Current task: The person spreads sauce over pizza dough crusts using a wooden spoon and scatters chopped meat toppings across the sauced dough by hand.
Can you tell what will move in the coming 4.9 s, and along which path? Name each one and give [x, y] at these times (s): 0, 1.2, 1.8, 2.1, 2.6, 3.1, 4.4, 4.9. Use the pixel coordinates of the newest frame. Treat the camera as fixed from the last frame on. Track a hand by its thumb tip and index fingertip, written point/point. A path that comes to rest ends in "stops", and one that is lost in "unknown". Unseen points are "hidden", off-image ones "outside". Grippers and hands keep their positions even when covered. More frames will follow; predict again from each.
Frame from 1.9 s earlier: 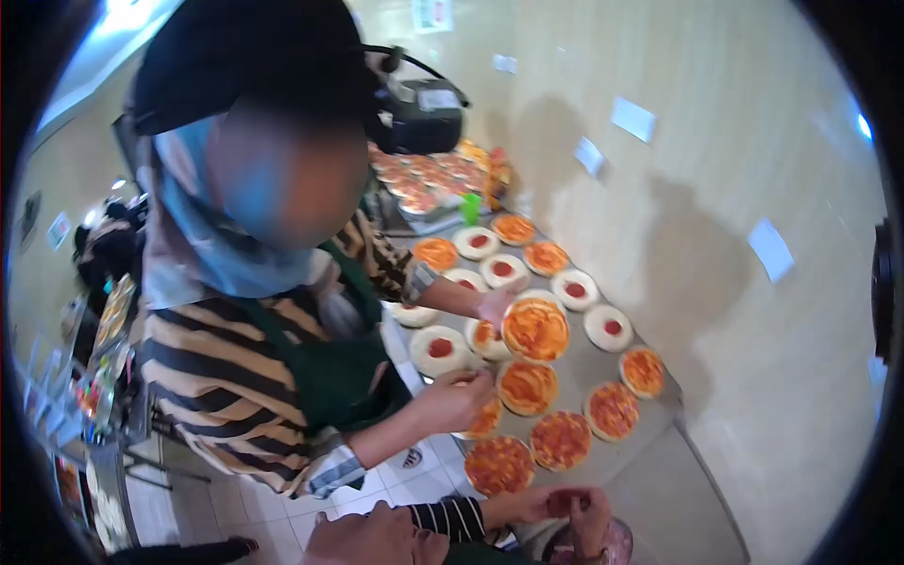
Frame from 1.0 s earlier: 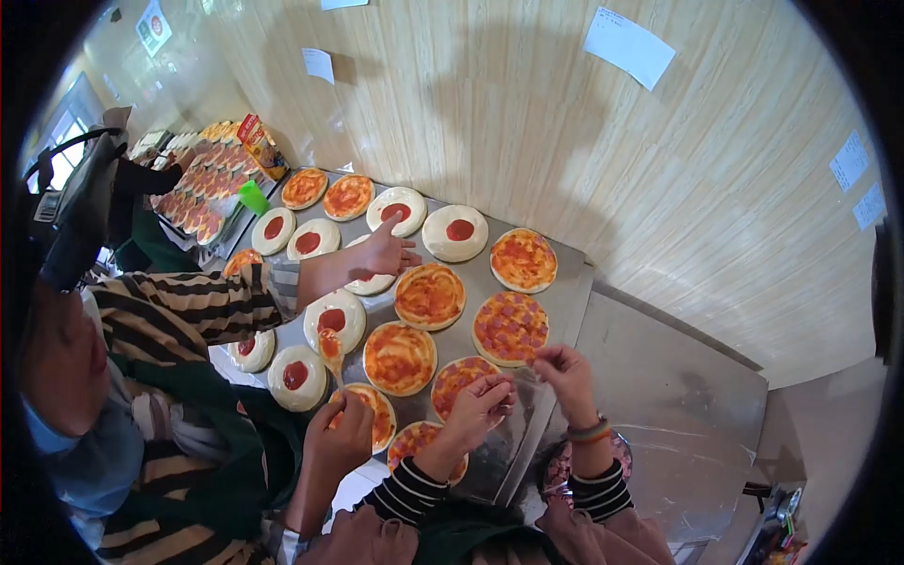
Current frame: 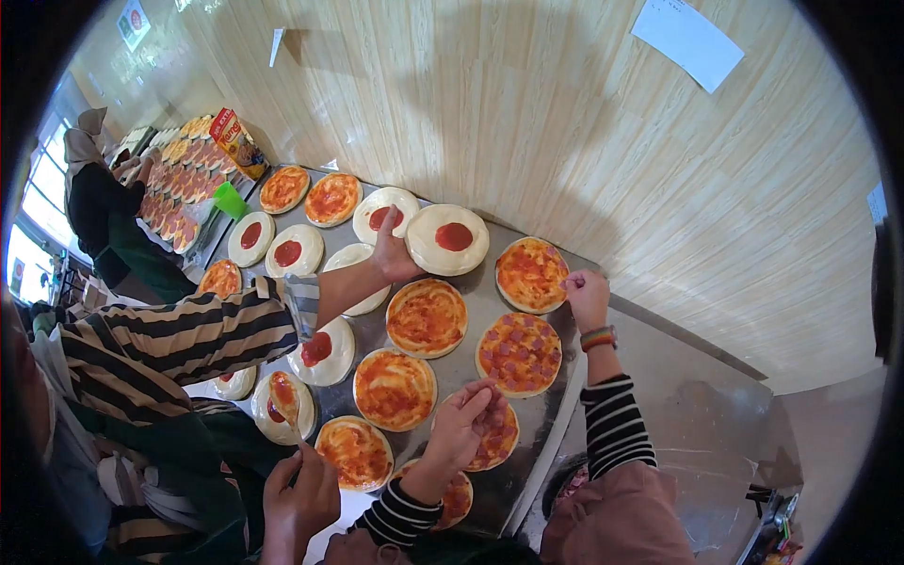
handful of chopped pink meat: [489, 404] [473, 390] [475, 394] [461, 406] [462, 385] [454, 394] [457, 383] [452, 353]
left hand: [486, 392]/[491, 384] [474, 378]/[471, 372] [479, 384]/[477, 378] [463, 399]/[468, 388] [456, 385]/[466, 378] [438, 387]/[453, 374] [451, 380]/[463, 362] [459, 352]/[467, 351]
right hand: [570, 282]/[573, 282] [559, 301]/[562, 299] [526, 333]/[526, 329] [540, 298]/[541, 296] [477, 361]/[477, 355] [518, 290]/[518, 289] [504, 285]/[501, 283] [471, 346]/[467, 340]

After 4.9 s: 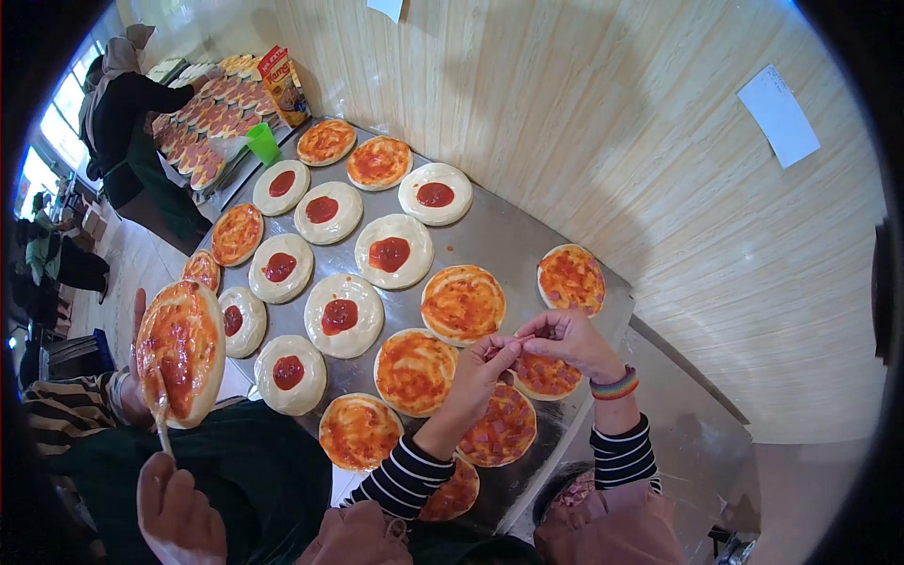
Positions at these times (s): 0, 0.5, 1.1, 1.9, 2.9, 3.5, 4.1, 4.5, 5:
handful of chopped pink meat: [507, 346] [479, 364] [478, 362] [497, 350] [527, 350] [514, 356] [525, 348] [521, 356] [539, 349]
left hand: [516, 346]/[521, 346] [484, 356]/[487, 351] [481, 352]/[481, 347] [492, 351]/[500, 326] [522, 353]/[528, 341] [512, 345]/[517, 341] [528, 348]/[532, 342] [518, 353]/[521, 344] [538, 350]/[535, 344]
right hand: [529, 342]/[524, 335] [572, 287]/[570, 283] [554, 271]/[553, 269] [560, 253]/[561, 254] [540, 347]/[545, 345] [579, 248]/[585, 251] [548, 338]/[544, 334] [595, 282]/[597, 281] [555, 349]/[550, 344]

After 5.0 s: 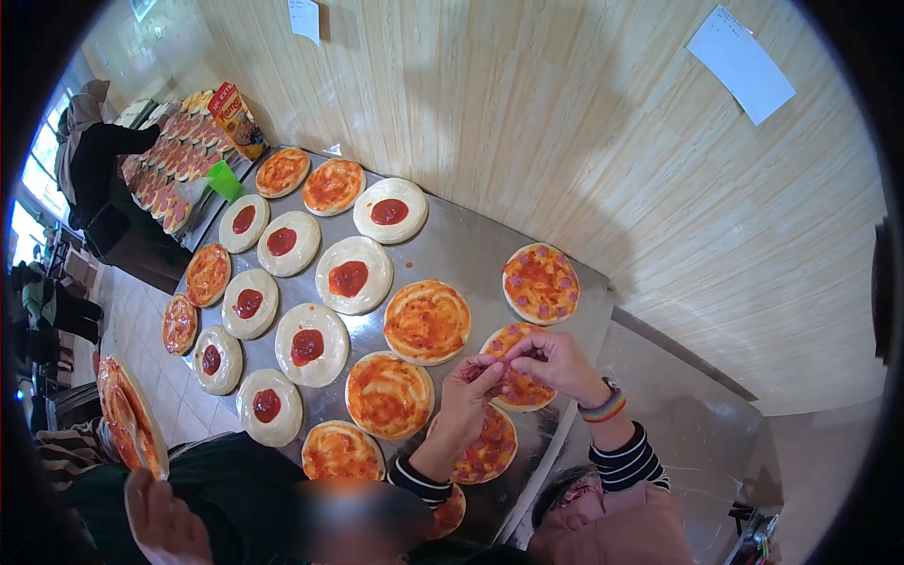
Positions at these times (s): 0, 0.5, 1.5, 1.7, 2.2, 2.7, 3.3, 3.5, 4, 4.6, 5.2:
handful of chopped pink meat: [499, 364] [492, 369] [488, 382] [491, 385] [487, 371] [485, 368] [481, 376] [479, 377] [476, 358] [480, 363] [478, 352]
left hand: [498, 365]/[495, 359] [480, 363]/[492, 349] [475, 372]/[503, 358] [482, 373]/[510, 365] [487, 370]/[492, 364] [484, 366]/[490, 360] [482, 364]/[484, 362] [482, 367]/[484, 366] [482, 349]/[485, 346] [476, 366]/[481, 340] [479, 357]/[483, 332]
right hand: [515, 363]/[510, 358] [555, 297]/[557, 294] [496, 382]/[498, 371] [496, 382]/[500, 375] [502, 363]/[507, 359] [495, 361]/[496, 359] [519, 318]/[518, 315] [536, 280]/[539, 278] [506, 322]/[507, 316] [538, 264]/[539, 260] [496, 374]/[493, 362]

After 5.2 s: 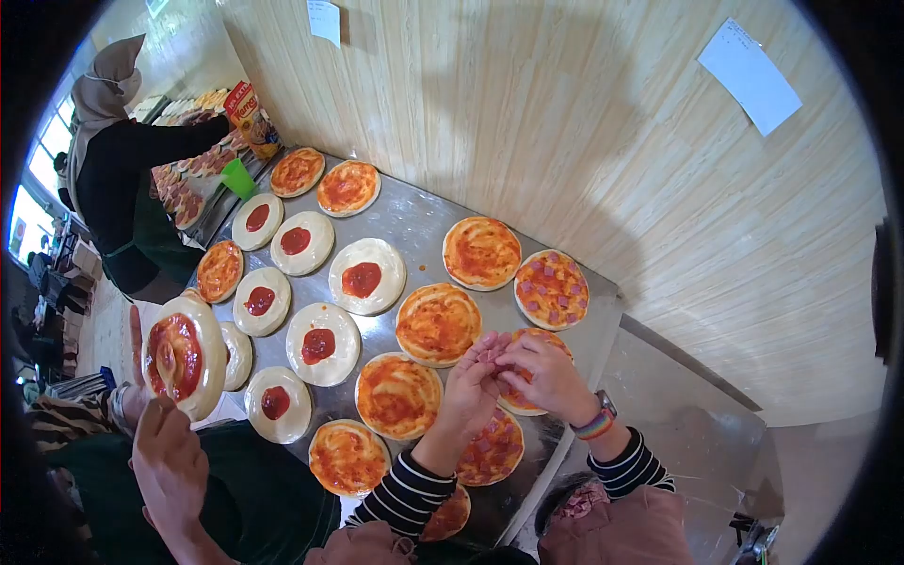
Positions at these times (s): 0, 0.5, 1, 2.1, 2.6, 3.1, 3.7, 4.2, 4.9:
handful of chopped pink meat: [490, 355] [499, 357] [497, 362] [497, 365] [493, 364] [481, 376] [495, 491] [420, 508] [355, 512]
left hand: [490, 359]/[495, 335] [498, 357]/[500, 341] [492, 362]/[495, 345] [500, 358]/[499, 343] [489, 363]/[488, 349] [482, 370]/[476, 360] [491, 493]/[490, 479] [418, 503]/[420, 490] [352, 501]/[351, 490]
right hand: [506, 376]/[505, 364] [518, 382]/[514, 370] [569, 281]/[569, 279] [525, 354]/[526, 349] [560, 284]/[558, 281] [521, 338]/[519, 328] [507, 498]/[511, 494] [476, 426]/[471, 420] [480, 346]/[482, 346]

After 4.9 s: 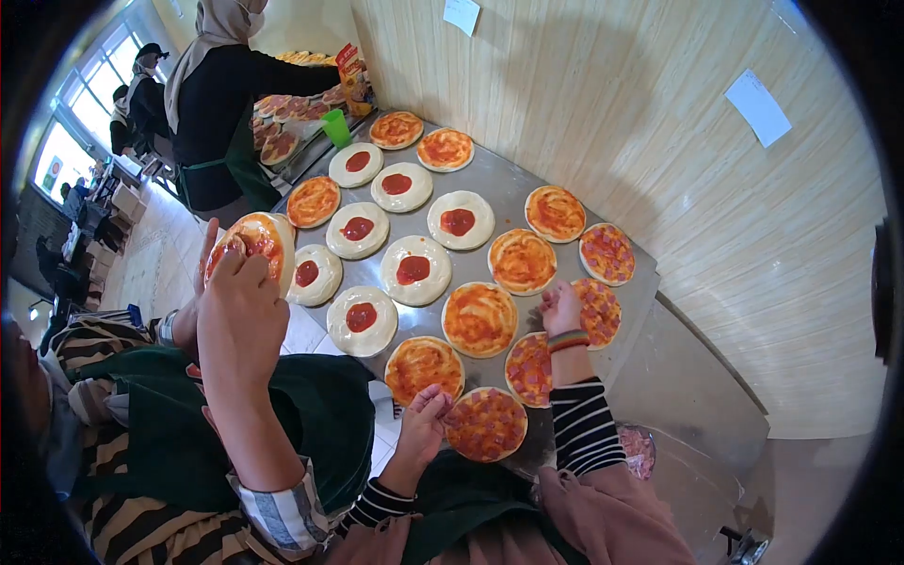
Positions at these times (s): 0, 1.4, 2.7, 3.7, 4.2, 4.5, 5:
handful of chopped pink meat: [439, 410] [431, 375] [463, 353] [466, 363] [454, 378] stops
left hand: [440, 397]/[438, 388] [439, 361]/[434, 355] [460, 355]/[462, 338] [465, 365]/[467, 358] [460, 371]/[458, 366] stops
right hand: [557, 279]/[557, 281] [485, 296]/[488, 294] [471, 360]/[475, 353] [483, 349]/[485, 346] [508, 338]/[509, 334] [502, 336]/[507, 330] [481, 351]/[484, 347]

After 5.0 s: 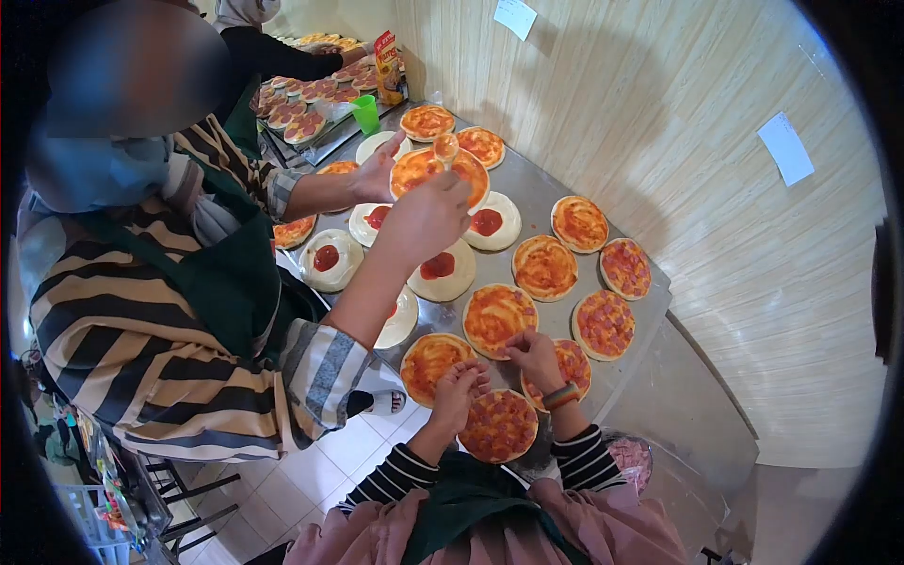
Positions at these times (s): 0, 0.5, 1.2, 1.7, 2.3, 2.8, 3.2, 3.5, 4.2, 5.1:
handful of chopped pink meat: [473, 379] [478, 379] [464, 383] [452, 387] [449, 381] [443, 373] [449, 365] [449, 369] [458, 348] [438, 352]
left hand: [476, 370]/[477, 364] [473, 371]/[482, 360] [457, 378]/[469, 369] [445, 377]/[455, 368] [444, 375]/[451, 365] [447, 369]/[446, 361] [455, 361]/[454, 354] [433, 360]/[446, 349] [450, 352]/[458, 340] [444, 343]/[443, 337]
right hand: [504, 352]/[507, 349] [504, 349]/[505, 345] [473, 388]/[473, 376] [487, 370]/[486, 358] [497, 368]/[500, 359] [481, 335]/[486, 330] [471, 352]/[471, 347] [474, 325]/[475, 325] [462, 348]/[463, 339] [471, 301]/[473, 300]

